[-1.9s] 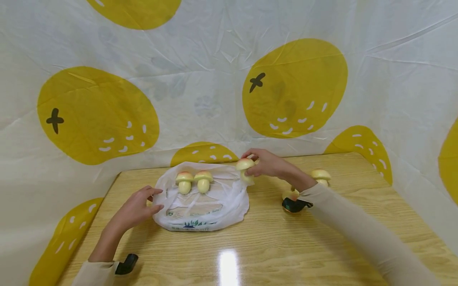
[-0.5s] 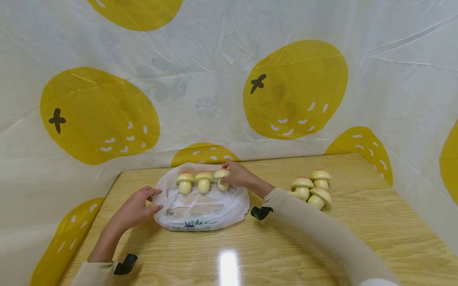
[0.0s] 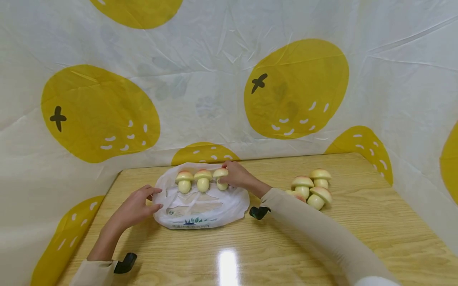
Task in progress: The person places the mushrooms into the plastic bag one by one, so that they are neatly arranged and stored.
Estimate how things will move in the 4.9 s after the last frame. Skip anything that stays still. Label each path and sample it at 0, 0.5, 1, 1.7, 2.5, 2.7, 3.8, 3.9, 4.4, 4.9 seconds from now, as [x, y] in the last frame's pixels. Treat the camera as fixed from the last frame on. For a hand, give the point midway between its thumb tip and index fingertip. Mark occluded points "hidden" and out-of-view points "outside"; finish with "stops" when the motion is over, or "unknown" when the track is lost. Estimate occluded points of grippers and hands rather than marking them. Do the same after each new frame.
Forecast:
yellow toy mushroom: [303, 187] [303, 187] [303, 187] [303, 187] [303, 187] [303, 187] [301, 186] [300, 186] [295, 183] [292, 183]
right hand: [225, 175] [223, 175] [228, 175] [247, 173] [280, 173] [287, 174] [303, 181] [303, 180] [298, 178] [294, 181]

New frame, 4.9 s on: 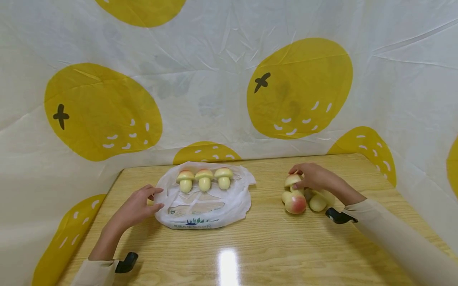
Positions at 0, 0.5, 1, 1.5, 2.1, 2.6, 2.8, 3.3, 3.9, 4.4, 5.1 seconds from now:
yellow toy mushroom: [294, 184] [293, 182] [290, 180] [285, 178] [277, 174] [269, 173] [264, 172] [255, 171] [243, 172] [240, 176] [242, 177]
right hand: [296, 181] [294, 180] [290, 177] [285, 175] [278, 172] [269, 170] [265, 169] [256, 168] [244, 169] [243, 171] [245, 172]

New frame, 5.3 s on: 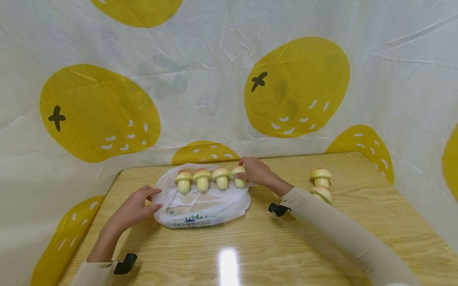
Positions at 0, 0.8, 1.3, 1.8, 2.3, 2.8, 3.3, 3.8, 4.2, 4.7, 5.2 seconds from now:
yellow toy mushroom: [291, 201] [291, 201] [291, 201] [291, 201] [291, 201] [291, 200] [288, 196] [287, 189] [289, 190] [287, 190] [285, 189]
right hand: [242, 171] [253, 170] [272, 175] [283, 180] [289, 193] [292, 197] [288, 191] [291, 186] [292, 185] [289, 185] [287, 185]

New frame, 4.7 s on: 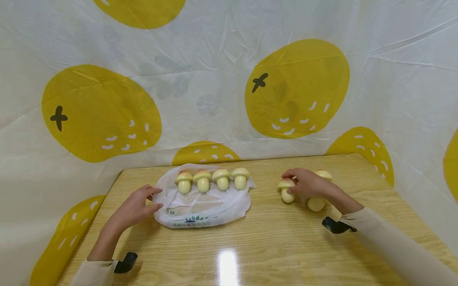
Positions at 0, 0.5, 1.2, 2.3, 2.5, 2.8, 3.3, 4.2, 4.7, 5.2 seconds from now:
yellow toy mushroom: [287, 190] [286, 189] [285, 189] [280, 186] [276, 184] [269, 181] [256, 177] [234, 177] [223, 178] [212, 181]
right hand: [289, 185] [287, 185] [287, 186] [280, 182] [277, 181] [271, 177] [258, 174] [236, 174] [225, 176] [216, 178]

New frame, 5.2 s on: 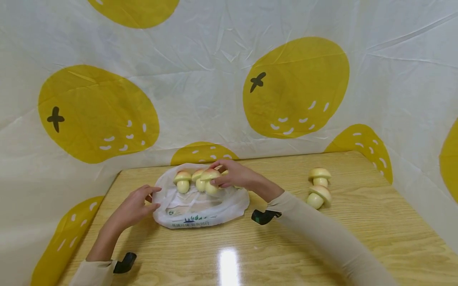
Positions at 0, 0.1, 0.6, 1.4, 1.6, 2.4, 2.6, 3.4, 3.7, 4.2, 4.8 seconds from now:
yellow toy mushroom: [210, 181] [208, 182] [198, 188] [186, 196] [183, 198] [176, 202] stops
right hand: [214, 177] [212, 179] [199, 185] [187, 193] [185, 195] [181, 197] [182, 197] [194, 192] [204, 190] [225, 188] [250, 186]

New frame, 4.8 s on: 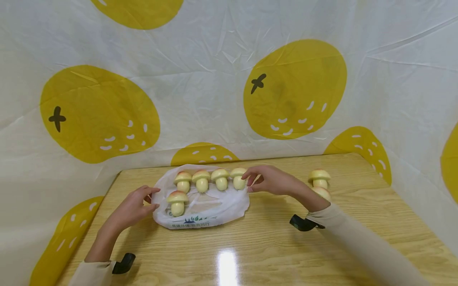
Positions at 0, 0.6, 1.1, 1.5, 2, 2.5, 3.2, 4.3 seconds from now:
yellow toy mushroom: [320, 179] [320, 179] [320, 179] [322, 181] [332, 186] [330, 183] [325, 180] [318, 174]
right hand: [250, 186] [280, 179] [304, 173] [317, 170] [334, 172] [335, 180] [327, 176] [318, 170]

